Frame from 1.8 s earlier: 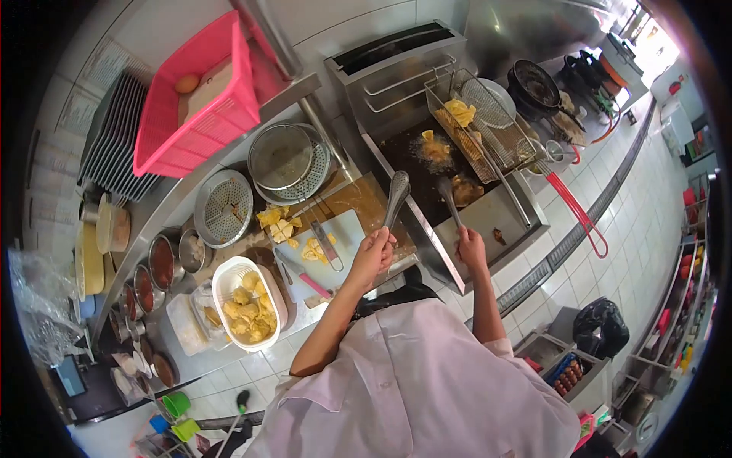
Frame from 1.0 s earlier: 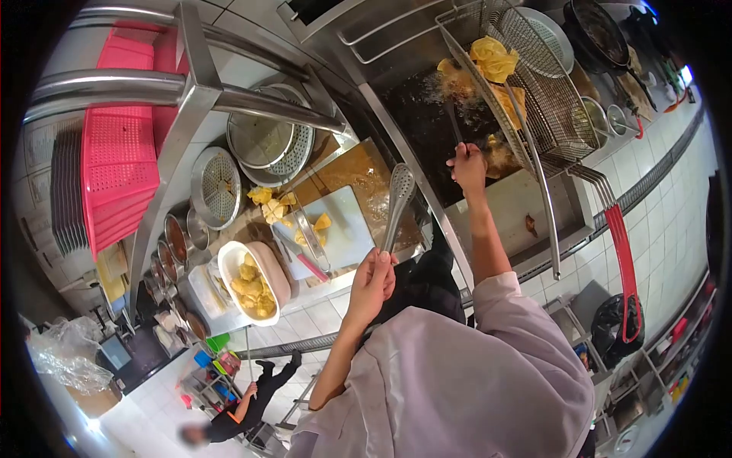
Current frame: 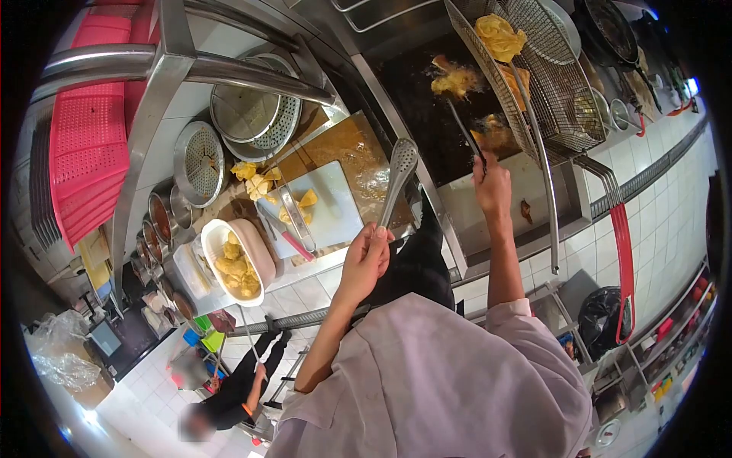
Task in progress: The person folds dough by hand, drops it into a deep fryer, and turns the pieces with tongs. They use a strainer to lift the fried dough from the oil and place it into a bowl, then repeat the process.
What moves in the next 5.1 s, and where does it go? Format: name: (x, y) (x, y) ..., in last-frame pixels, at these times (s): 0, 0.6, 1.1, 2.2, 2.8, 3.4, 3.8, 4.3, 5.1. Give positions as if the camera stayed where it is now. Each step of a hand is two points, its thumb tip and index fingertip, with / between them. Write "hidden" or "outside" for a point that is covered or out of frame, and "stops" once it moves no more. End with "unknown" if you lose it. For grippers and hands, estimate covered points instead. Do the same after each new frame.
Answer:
perforated metal tongs: (395, 187) (397, 186) (397, 192) (402, 204) (402, 214) (397, 222) (406, 219) (407, 216) (399, 212)
metal tongs: (467, 135) (473, 138) (475, 131) (482, 133) (478, 158) (478, 143) (486, 147) (501, 155) (481, 173)
golden fried dough piece: (453, 79) (449, 87) (438, 84) (436, 99) (448, 102) (439, 100) (441, 107) (454, 114) (473, 119)
left hand: (382, 227)/(391, 241) (384, 228)/(393, 241) (386, 233)/(395, 246) (391, 243)/(401, 254) (390, 251)/(401, 263) (389, 258)/(399, 269) (394, 256)/(404, 268) (395, 254)/(404, 266) (387, 249)/(397, 260)
right hand: (478, 158)/(482, 157) (483, 163)/(488, 165) (487, 156)/(486, 161) (501, 160)/(497, 165) (495, 182)/(486, 190) (496, 168)/(496, 171) (509, 173)/(510, 170) (518, 183)/(517, 186) (505, 217)/(501, 213)

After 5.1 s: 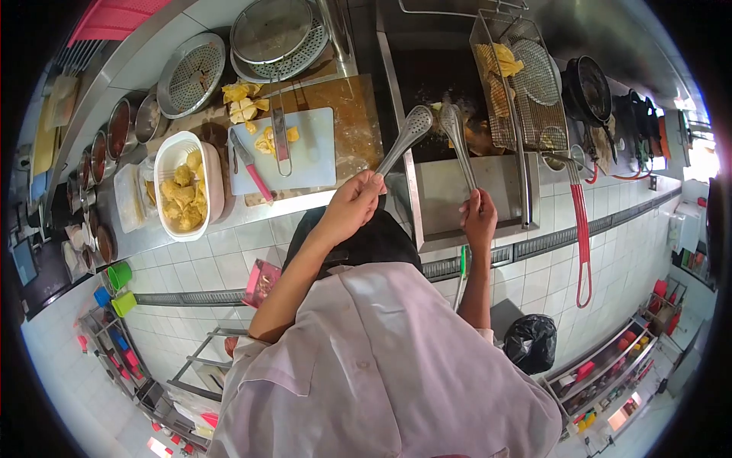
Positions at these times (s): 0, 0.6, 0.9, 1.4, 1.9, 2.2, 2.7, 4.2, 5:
perforated metal tongs: (400, 145) (400, 152) (414, 155) (425, 175) (428, 181) (424, 185) (445, 200) (446, 200) (429, 184)
metal tongs: (461, 151) (461, 166) (469, 184) (482, 227) (486, 227) (485, 227) (479, 225) (476, 233) (471, 230)
left hand: (379, 176)/(382, 194) (375, 171)/(384, 193) (389, 175)/(395, 197) (411, 192)/(400, 202) (413, 196)/(402, 207) (412, 199)/(399, 209) (436, 205)/(424, 219) (434, 206)/(431, 201) (413, 194)/(411, 212)
right hand: (475, 191)/(470, 191) (476, 207)/(479, 199) (479, 225)/(483, 217) (496, 260)/(503, 253) (497, 268)/(507, 258) (491, 263)/(500, 258) (472, 264)/(485, 261) (484, 267)/(489, 257) (476, 268)/(482, 257)

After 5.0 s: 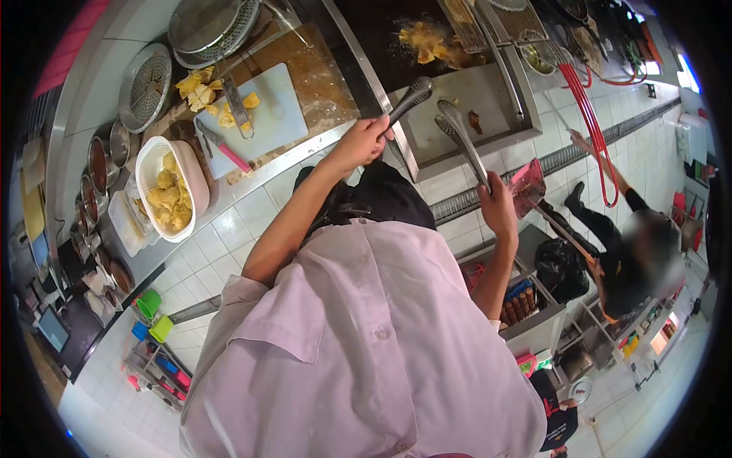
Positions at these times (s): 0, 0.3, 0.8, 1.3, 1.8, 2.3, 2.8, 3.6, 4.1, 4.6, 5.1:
perforated metal tongs: (404, 105) (410, 103) (229, 80) (144, 105) (151, 108) stops
metal tongs: (465, 144) (463, 129) (311, 54) (214, 31) stops
yellow folded dough piece: (202, 97) (202, 97) (202, 97) (202, 97) (196, 101) (155, 104) (365, 15) hidden hidden hidden hidden
yellow folded dough piece: (236, 110) (236, 110) (236, 110) (236, 110) (236, 110) (236, 110) (236, 110) (236, 110) (236, 110) (233, 117) (275, 152)
left hand: (386, 117)/(390, 137) (379, 115)/(390, 142) (200, 136)/(217, 143) (139, 135)/(130, 128) (140, 172)/(132, 162) (140, 197)/(139, 187) (165, 203)/(163, 194) (181, 210)/(181, 202) (164, 211)/(169, 203) (160, 209)/(165, 202) (239, 167)/(252, 154)
right hand: (481, 185)/(486, 173) (476, 178)/(463, 170) (342, 118)/(337, 116) (216, 72)/(214, 48) (201, 107)/(189, 91) (153, 124)/(149, 99) (366, 24)/(361, 4) (321, 59)/(322, 52) (258, 146)/(260, 120) (235, 134)/(228, 100) (283, 165)/(268, 133)

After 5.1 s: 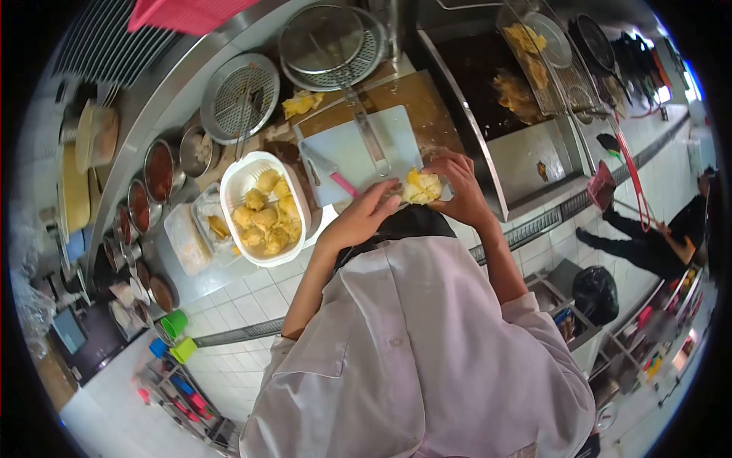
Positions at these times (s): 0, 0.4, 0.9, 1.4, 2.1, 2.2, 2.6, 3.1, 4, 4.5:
yellow folded dough piece: (421, 188) (441, 190) (449, 209) (445, 228) (443, 236) (445, 234) (451, 212) (450, 189) (490, 111) hidden
left hand: (396, 198)/(398, 187) (429, 172)/(426, 170) (441, 192)/(443, 182) (417, 211)/(425, 199) (424, 229)/(415, 213) (426, 228)/(415, 212) (430, 204)/(414, 194) (439, 174)/(431, 175) (427, 163)/(428, 172) (399, 186)/(402, 197)
right hand: (432, 201)/(428, 170) (458, 206)/(454, 175) (465, 228)/(458, 193) (459, 241)/(466, 213) (457, 247)/(454, 223) (462, 240)/(457, 219) (471, 219)/(465, 192) (462, 211)/(464, 167) (495, 118)/(494, 99) (508, 105)/(509, 88)

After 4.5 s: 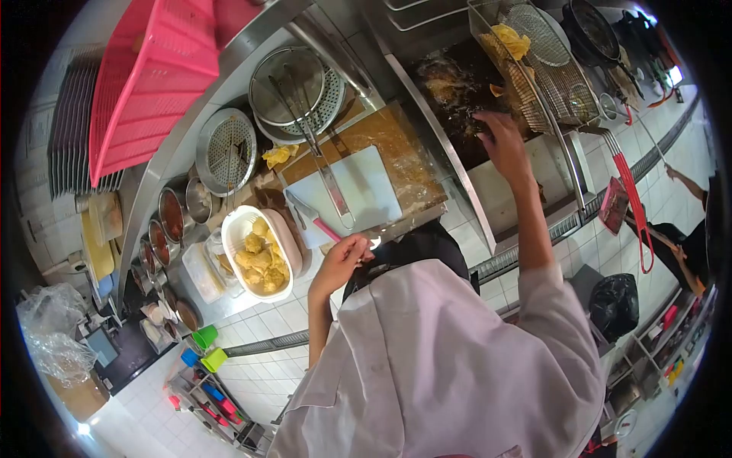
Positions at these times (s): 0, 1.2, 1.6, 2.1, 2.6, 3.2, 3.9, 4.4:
yellow folded dough piece: (279, 155) (282, 160) (251, 239) (223, 289) (237, 272) (284, 278) (358, 242) (460, 122)
left hand: (362, 240)/(369, 247) (285, 172)/(270, 157) (267, 251)/(237, 232) (245, 290)/(212, 290) (244, 282)/(214, 283) (297, 284)/(274, 269) (361, 246)/(358, 220) (364, 210)/(355, 183)
right hand: (482, 134)/(480, 115) (462, 283)/(462, 274) (338, 267)/(330, 251) (276, 276)/(262, 261) (292, 291)/(284, 276) (312, 251)/(303, 233) (376, 256)/(365, 224) (467, 132)/(469, 107)

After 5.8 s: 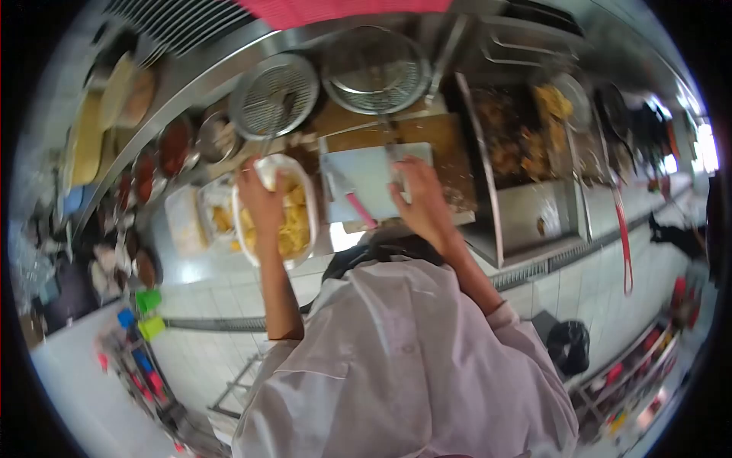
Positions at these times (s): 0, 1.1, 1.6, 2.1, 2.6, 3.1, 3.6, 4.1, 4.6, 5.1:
perforated metal tongs: (278, 123) (274, 147) (278, 151) (281, 152) (280, 152) (288, 128) stops
metal tongs: (379, 82) (381, 95) (492, 183) (453, 223) (438, 237) (438, 237) (438, 237) (436, 242) (418, 262) (433, 296)
long-handled mesh strainer: (372, 63) (373, 76) (467, 147) (472, 135) (532, 166) (511, 209) (481, 348) (454, 352) (461, 336) (465, 353)
left hand: (281, 169)/(260, 156) (274, 181)/(281, 189) (286, 180)/(295, 188) (294, 180)/(301, 189) (294, 180)/(296, 188) (310, 173)/(295, 166) (422, 289)/(425, 287) (431, 248)/(432, 245) (418, 265)/(418, 265) (411, 313)/(420, 313)
right hand: (395, 186)/(399, 166) (413, 185)/(411, 201) (496, 275)/(498, 289) (478, 271)/(475, 280) (490, 286)/(484, 295) (467, 325)/(459, 332) (418, 349)/(410, 350) (422, 332)/(418, 330) (425, 326)/(420, 324) (418, 354)/(409, 353)

